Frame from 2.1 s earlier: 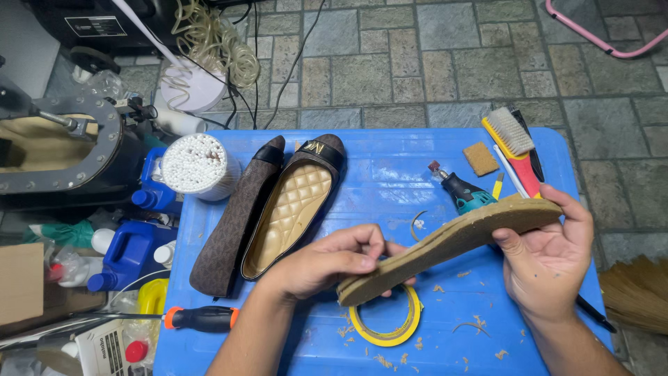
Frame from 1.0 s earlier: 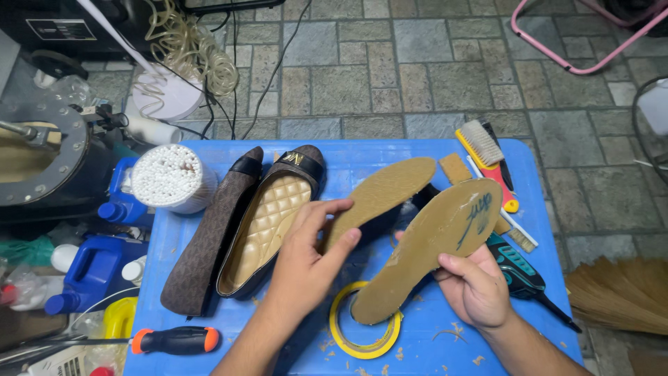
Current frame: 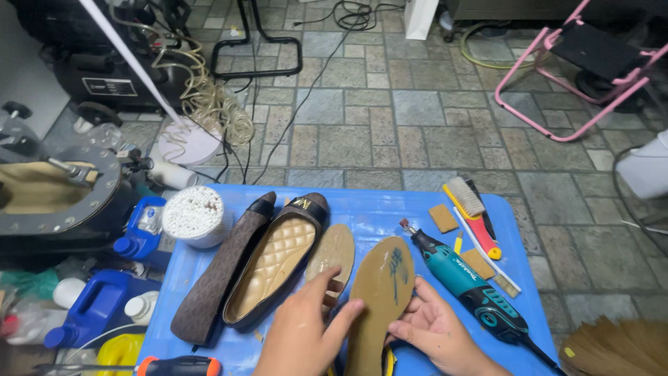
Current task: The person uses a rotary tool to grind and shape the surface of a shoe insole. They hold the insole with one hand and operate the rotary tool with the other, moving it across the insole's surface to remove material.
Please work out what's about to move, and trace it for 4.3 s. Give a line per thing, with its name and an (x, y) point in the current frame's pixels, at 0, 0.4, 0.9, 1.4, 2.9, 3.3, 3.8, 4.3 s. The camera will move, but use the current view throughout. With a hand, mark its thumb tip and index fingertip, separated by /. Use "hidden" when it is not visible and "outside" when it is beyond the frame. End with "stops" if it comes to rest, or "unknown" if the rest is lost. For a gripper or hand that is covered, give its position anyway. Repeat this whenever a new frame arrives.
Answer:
tan insole with blue writing: (376, 308) (350, 322) (358, 326) (363, 349) stops
plain tan insole: (330, 274) (299, 291) stops
teal and black rotary tool: (470, 286) (425, 264) (434, 262) (408, 269) (455, 270) (462, 291) (448, 291) (459, 282)
left hand: (354, 309)/(335, 276) (354, 319)/(347, 283) (362, 307)/(349, 279) (405, 332)/(385, 292) (36, 267)/outside outside (65, 296)/(38, 242) (371, 272)/(356, 243)
right hand: (398, 326)/(390, 276) (411, 273)/(419, 227) (410, 245)/(404, 228) (411, 230)/(406, 225) (429, 270)/(435, 221) (437, 298)/(437, 247) (425, 299)/(428, 251) (432, 288)/(436, 242)

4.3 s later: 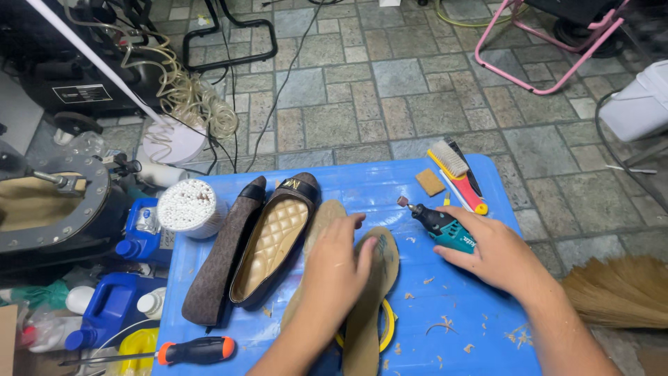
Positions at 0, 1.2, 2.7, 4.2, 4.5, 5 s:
tan insole with blue writing: (369, 298) (368, 288) stops
teal and black rotary tool: (461, 239) (463, 262) (465, 270) (464, 278) (465, 258) (461, 251)
left hand: (377, 236)/(362, 210) (377, 230)/(384, 224) stops
right hand: (439, 253)/(442, 209) (444, 276)/(426, 231) (446, 284)/(430, 241) (445, 291)/(428, 249) (444, 269)/(435, 230) (442, 262)/(431, 223)

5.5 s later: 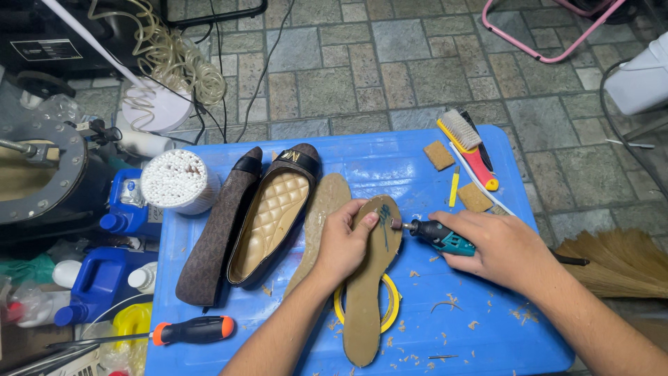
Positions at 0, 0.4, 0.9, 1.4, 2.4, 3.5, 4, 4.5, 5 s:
teal and black rotary tool: (466, 244) (465, 251) (462, 254) (462, 254) (464, 253) (461, 266) (464, 257) (468, 239) (463, 232)
left hand: (376, 215)/(380, 209) (375, 215)/(380, 210) (374, 213)/(378, 207) (374, 212)/(377, 206) (372, 210)/(375, 202) (370, 209)/(372, 202) (368, 206)/(370, 199) (377, 213)/(379, 202) (376, 213)/(379, 205)
right hand: (446, 258)/(431, 213) (442, 265)/(428, 221) (442, 269)/(426, 224) (443, 268)/(427, 224) (441, 264)/(430, 221) (440, 278)/(424, 235) (442, 269)/(431, 222) (444, 252)/(436, 204) (443, 244)/(431, 201)

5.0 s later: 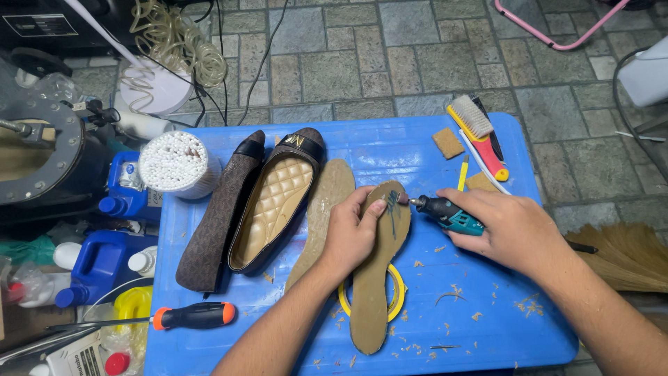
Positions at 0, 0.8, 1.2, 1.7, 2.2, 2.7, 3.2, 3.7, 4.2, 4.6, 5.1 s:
teal and black rotary tool: (472, 223) (472, 219) (474, 224) (471, 232) (468, 233) (471, 231) (469, 239) (473, 230) (467, 243) (464, 246) (464, 252)
right hand: (450, 235)/(440, 191) (451, 232)/(443, 191) (453, 236)/(443, 195) (448, 245)/(437, 201) (449, 245)/(437, 202) (452, 243)/(444, 199) (447, 252)/(437, 207) (448, 242)/(442, 196) (442, 255)/(433, 211) (441, 259)/(431, 217) (440, 266)/(429, 221)

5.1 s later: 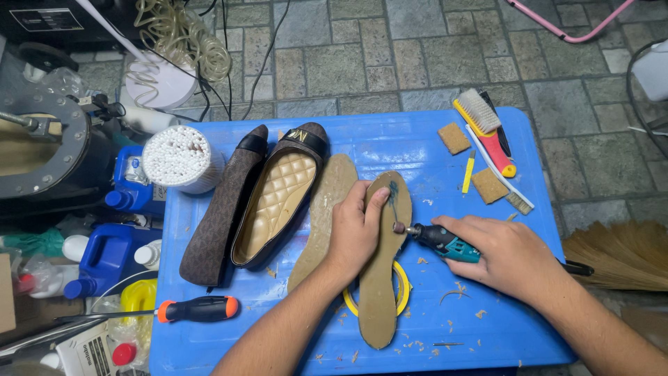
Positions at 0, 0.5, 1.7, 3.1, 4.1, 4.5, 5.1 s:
teal and black rotary tool: (469, 251) (472, 248) (467, 264) (476, 218) (476, 218) (477, 212) (476, 218)
right hand: (444, 264)/(433, 218) (451, 261)/(438, 216) (448, 277)/(432, 232) (455, 229)/(447, 188) (455, 231)/(446, 188) (456, 226)/(449, 182) (454, 231)/(446, 191)

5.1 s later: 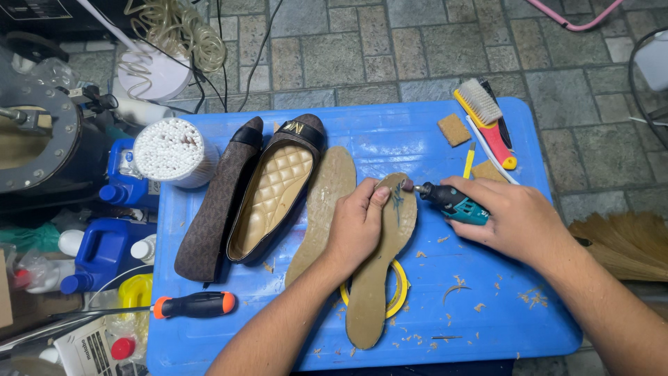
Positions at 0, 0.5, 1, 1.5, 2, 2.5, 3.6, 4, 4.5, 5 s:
teal and black rotary tool: (476, 212) (478, 213) (473, 224) (473, 228) (472, 232) (468, 245) (469, 244) (469, 246) (464, 255) (469, 250)
right hand: (454, 225)/(446, 184) (455, 227)/(448, 185) (452, 238)/(443, 195) (451, 241)/(444, 198) (448, 245)/(440, 201) (443, 257)/(434, 212) (449, 256)/(440, 212) (445, 258)/(438, 212) (445, 266)/(432, 222) (446, 261)/(438, 215)

